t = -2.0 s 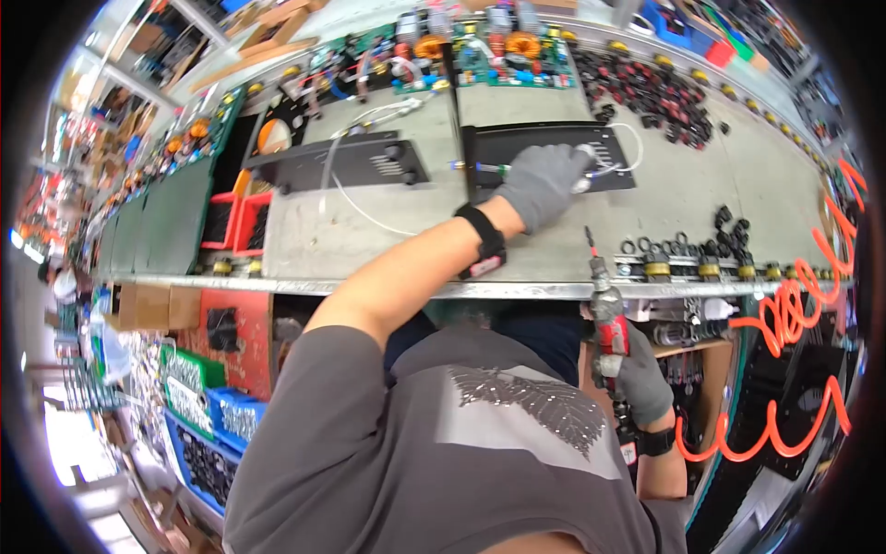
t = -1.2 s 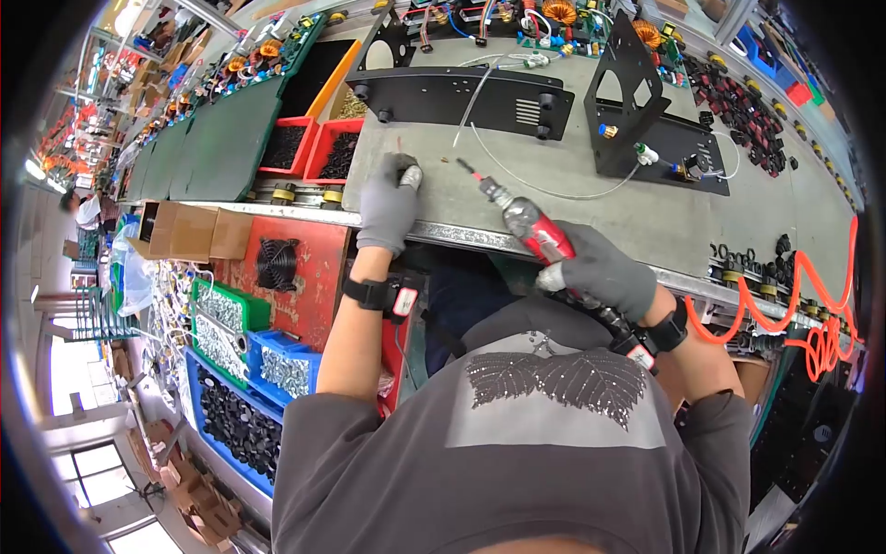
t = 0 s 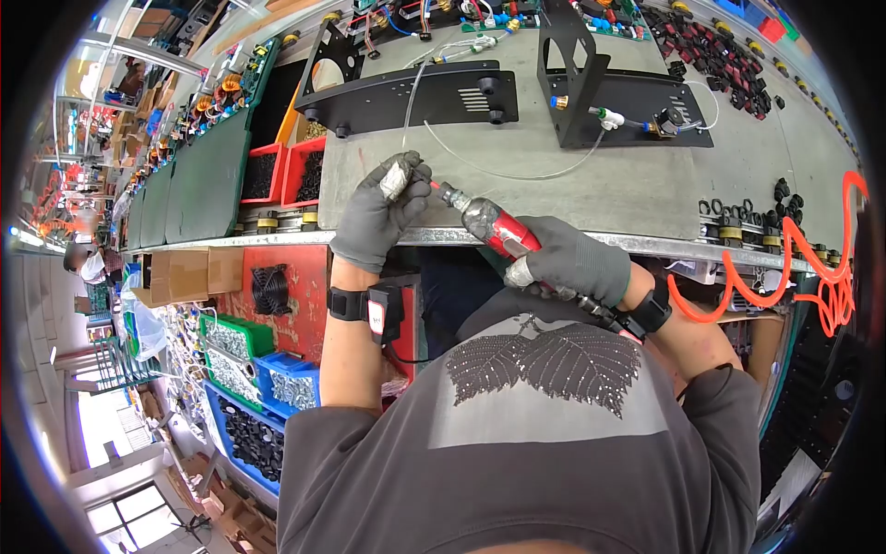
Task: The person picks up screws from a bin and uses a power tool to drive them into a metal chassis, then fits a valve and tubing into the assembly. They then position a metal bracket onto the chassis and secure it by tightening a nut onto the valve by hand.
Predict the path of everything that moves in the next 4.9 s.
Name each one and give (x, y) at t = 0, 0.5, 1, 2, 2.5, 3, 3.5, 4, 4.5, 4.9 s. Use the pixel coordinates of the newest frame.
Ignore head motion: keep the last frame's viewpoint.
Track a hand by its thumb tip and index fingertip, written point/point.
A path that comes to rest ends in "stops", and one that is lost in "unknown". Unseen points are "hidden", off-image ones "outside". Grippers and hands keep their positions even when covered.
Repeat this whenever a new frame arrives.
red pneumatic screwdriver: (503, 231) (551, 205) (559, 224) (571, 207) (558, 204) (523, 168) (513, 144) (511, 149) (510, 148) outside
brass valve with tubing: (454, 53) (454, 53) (454, 53) (443, 75) outside (417, 50) (384, 11) outside outside outside
small brass screw: (421, 177) (459, 115) (474, 152) (491, 135) (471, 127) (448, 82) (447, 58) (420, 54) (409, 48) hidden
left hand: (396, 167)/(412, 156) (353, 88)/(340, 59) (405, 55)/(403, 47) (431, 76)/(449, 73) (391, 13)/outside (421, 45)/(429, 32) (391, 7)/outside outside unknown
right hand: (512, 280)/(509, 258) (552, 264)/(549, 225) (564, 278)/(568, 239) (568, 260)/(577, 221) (559, 253)/(563, 222) (524, 212)/(528, 203) (510, 184)/(512, 185) (514, 199)/(513, 184) (513, 204)/(511, 183) outside

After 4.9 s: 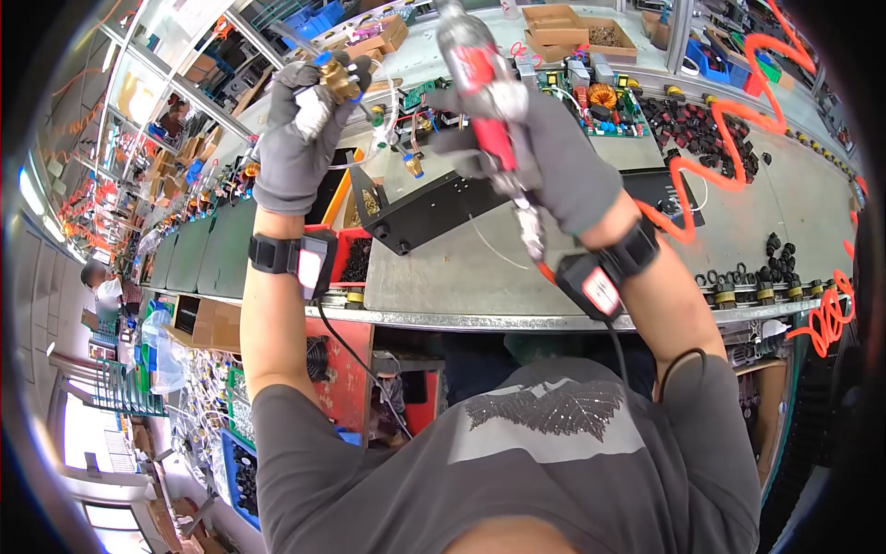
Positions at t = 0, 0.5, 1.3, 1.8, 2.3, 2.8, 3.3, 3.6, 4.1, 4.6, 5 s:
red pneumatic screwdriver: (480, 86) (409, 83) (538, 236) (534, 263) (531, 249) (525, 244) (536, 224) (524, 242) (526, 226) (519, 237) (521, 244)
black L-shaped metal chassis: (436, 208) (436, 208) (436, 208) (436, 208) (436, 208) (441, 206) (455, 192) stops
brass valve with tubing: (336, 80) (275, 85) (448, 96) (439, 118) (461, 158) (434, 173) (459, 147) (460, 151) (448, 146) (433, 148) (437, 164)
small brass screw: hidden hidden (474, 158) (479, 194) (487, 182) (485, 179) (496, 153) (479, 173) (479, 152) (470, 166) (467, 170)
left hand: (312, 92)/(315, 70) (288, 101)/(281, 65) (458, 102)/(465, 87) (438, 113)/(438, 98) (466, 158)/(476, 155) (448, 199)/(447, 174) (462, 132)/(470, 131) (464, 145)/(468, 145) (442, 130)/(453, 131) (430, 138)/(438, 136) (439, 153)/(445, 154)
right hand: (481, 98)/(446, 116) (398, 83)/(384, 104) (536, 269)/(537, 257) (537, 293)/(535, 290) (529, 277)/(528, 280) (520, 267)/(521, 270) (533, 254)/(531, 255) (520, 268)/(519, 268) (522, 257)/(520, 255) (518, 270)/(520, 267) (519, 274)/(522, 269)

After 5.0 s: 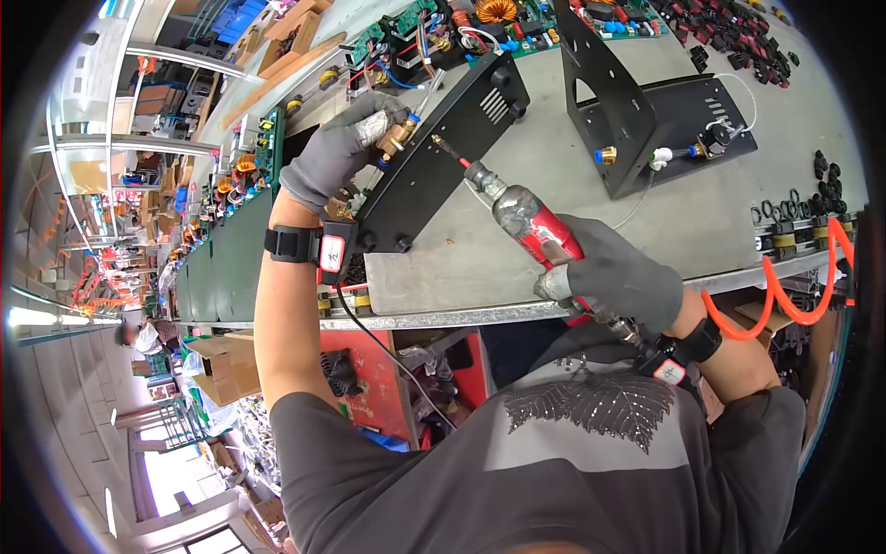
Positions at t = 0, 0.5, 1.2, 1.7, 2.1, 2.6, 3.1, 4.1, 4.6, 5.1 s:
red pneumatic screwdriver: (537, 229) (539, 229) (542, 222) (545, 220) (547, 218) (549, 213) (541, 213) (538, 213) (539, 212) (570, 231)
brass valve with tubing: (396, 136) (410, 127) (389, 115) (398, 104) (412, 92) (430, 106) (435, 102) (437, 99) (436, 99) (426, 107)
small brass screw: (436, 138) (450, 148) (456, 142) (460, 139) (463, 137) (466, 130) (459, 130) (456, 132) (457, 130) hidden
left hand: (392, 124)/(404, 118) (404, 112)/(422, 110) (377, 96)/(390, 94) (388, 84)/(404, 79) (401, 89)/(411, 66) (424, 120)/(448, 90) (424, 94)/(438, 96) (422, 99)/(439, 89) (426, 99)/(439, 91) (381, 95)/(374, 76)
right hand: (541, 278)/(545, 260) (543, 281)/(546, 269) (548, 277)/(537, 246) (546, 272)/(539, 243) (547, 269)/(541, 246) (555, 268)/(547, 245) (546, 266)/(539, 245) (545, 268)/(539, 252) (542, 259)/(538, 258) (575, 290)/(583, 277)

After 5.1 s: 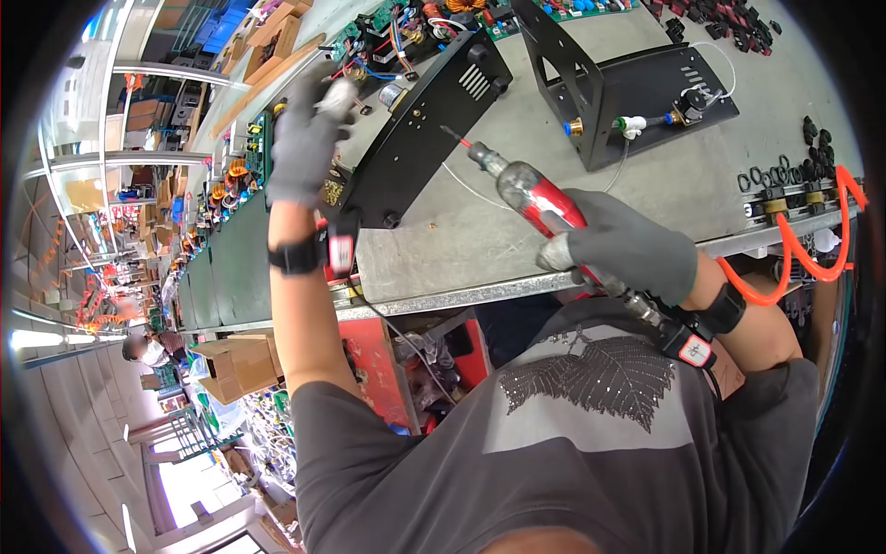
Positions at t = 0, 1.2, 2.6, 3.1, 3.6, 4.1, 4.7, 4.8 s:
red pneumatic screwdriver: (540, 201) (551, 251) (519, 182) (517, 184) (747, 297) (791, 337) hidden hidden
black L-shaped metal chassis: (417, 132) (417, 132) (420, 127) (423, 123) (393, 125) (473, 146) (433, 149) (433, 149)
brass valve with tubing: (395, 97) (395, 97) (393, 87) (397, 87) (418, 123) (444, 170) (424, 170) (424, 170)
small brass screw: (433, 224) (441, 174) (430, 111) (428, 113) hidden hidden hidden hidden
left hand: (352, 90)/(346, 73) (405, 174)/(423, 165) (390, 85)/(385, 98) (395, 79)/(407, 92) (355, 109)/(359, 95) (451, 165)/(433, 136) (608, 148)/(582, 121) (605, 158)/(580, 125)
right hand: (548, 258)/(558, 246) (567, 314)/(563, 287) (524, 229)/(523, 217) (516, 232)/(525, 221) (771, 339)/(767, 295) (797, 362)/(808, 344) (741, 254)/(742, 220) (684, 168)/(677, 124)

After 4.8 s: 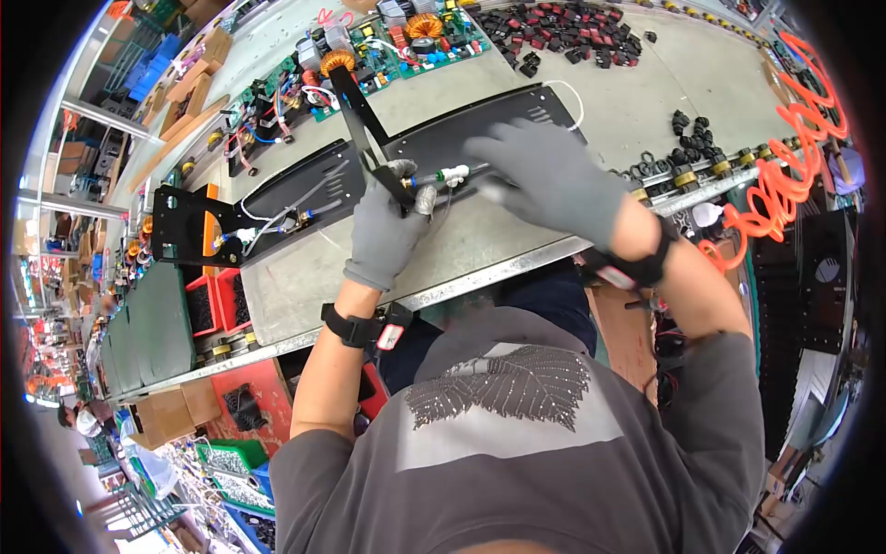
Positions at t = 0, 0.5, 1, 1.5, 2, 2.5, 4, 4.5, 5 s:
black L-shaped metal chassis: (450, 145) (444, 132) (446, 135) (446, 135) (446, 135) (446, 135) (446, 135) (446, 135) (479, 128)
valve and tubing with brass fitting: (454, 175) (431, 195) (424, 199) (420, 197) (417, 198) (417, 197) (420, 198) (419, 194) (425, 148)
brass ring nut: hidden (400, 209) (397, 208) (394, 206) (388, 210) (387, 211) (392, 209) (365, 252) (367, 255)
left hand: (431, 193)/(410, 169) (392, 163)/(358, 142) (388, 214)/(389, 204) (380, 216)/(395, 218) (330, 219)/(360, 208) (330, 209)/(370, 207) (380, 210)/(389, 216) (384, 240)/(358, 222) (364, 146)/(346, 121)
right hand: (488, 186)/(478, 150) (418, 203)/(398, 193) (410, 201)/(392, 194) (406, 199)/(391, 195) (406, 200)/(392, 193) (408, 201)/(391, 193) (406, 198)/(389, 192) (407, 192)/(389, 180) (408, 142)/(406, 131)

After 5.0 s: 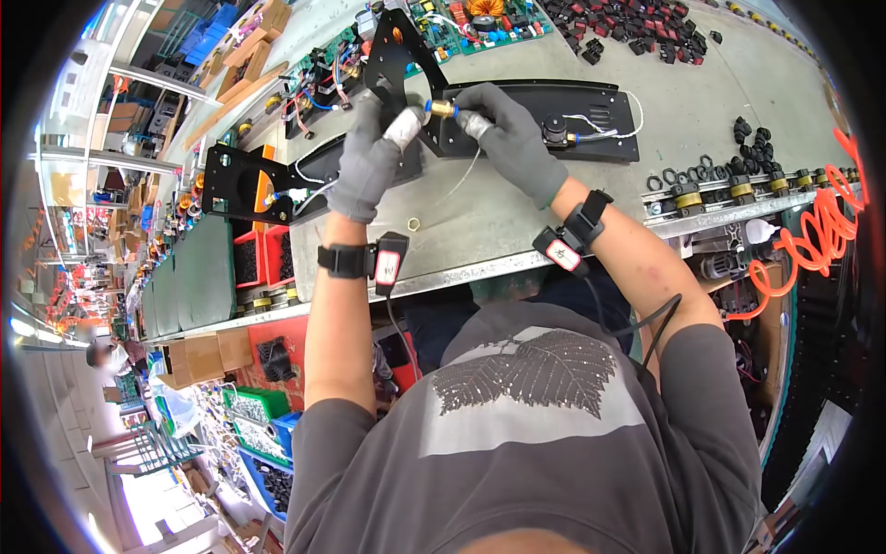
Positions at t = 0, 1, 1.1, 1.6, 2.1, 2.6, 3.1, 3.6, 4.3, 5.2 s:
black L-shaped metal chassis: (533, 108) (484, 133) (499, 132) (525, 130) (481, 141) (480, 151) (489, 150) (490, 141) (497, 146) (531, 139)
valve and tubing with brass fitting: (471, 120) (485, 123) (485, 123) (466, 127) (477, 137) (453, 144) (473, 136) (476, 141) (476, 152) (448, 217)
left hand: (415, 116)/(400, 91) (407, 120)/(384, 88) (405, 108)/(400, 91) (391, 117)/(383, 87) (400, 104)/(388, 91) (401, 111)/(387, 98) (402, 110)/(384, 95) (413, 110)/(386, 92) (420, 122)/(399, 100) (404, 241)/(394, 216)
right hand: (461, 116)/(459, 105) (522, 87)/(531, 85) (543, 101)/(548, 98) (461, 129)/(468, 118) (482, 104)/(483, 96) (444, 122)/(445, 122) (439, 100)/(444, 112) (462, 128)/(481, 131) (463, 150)/(481, 146) (491, 187)/(477, 170)

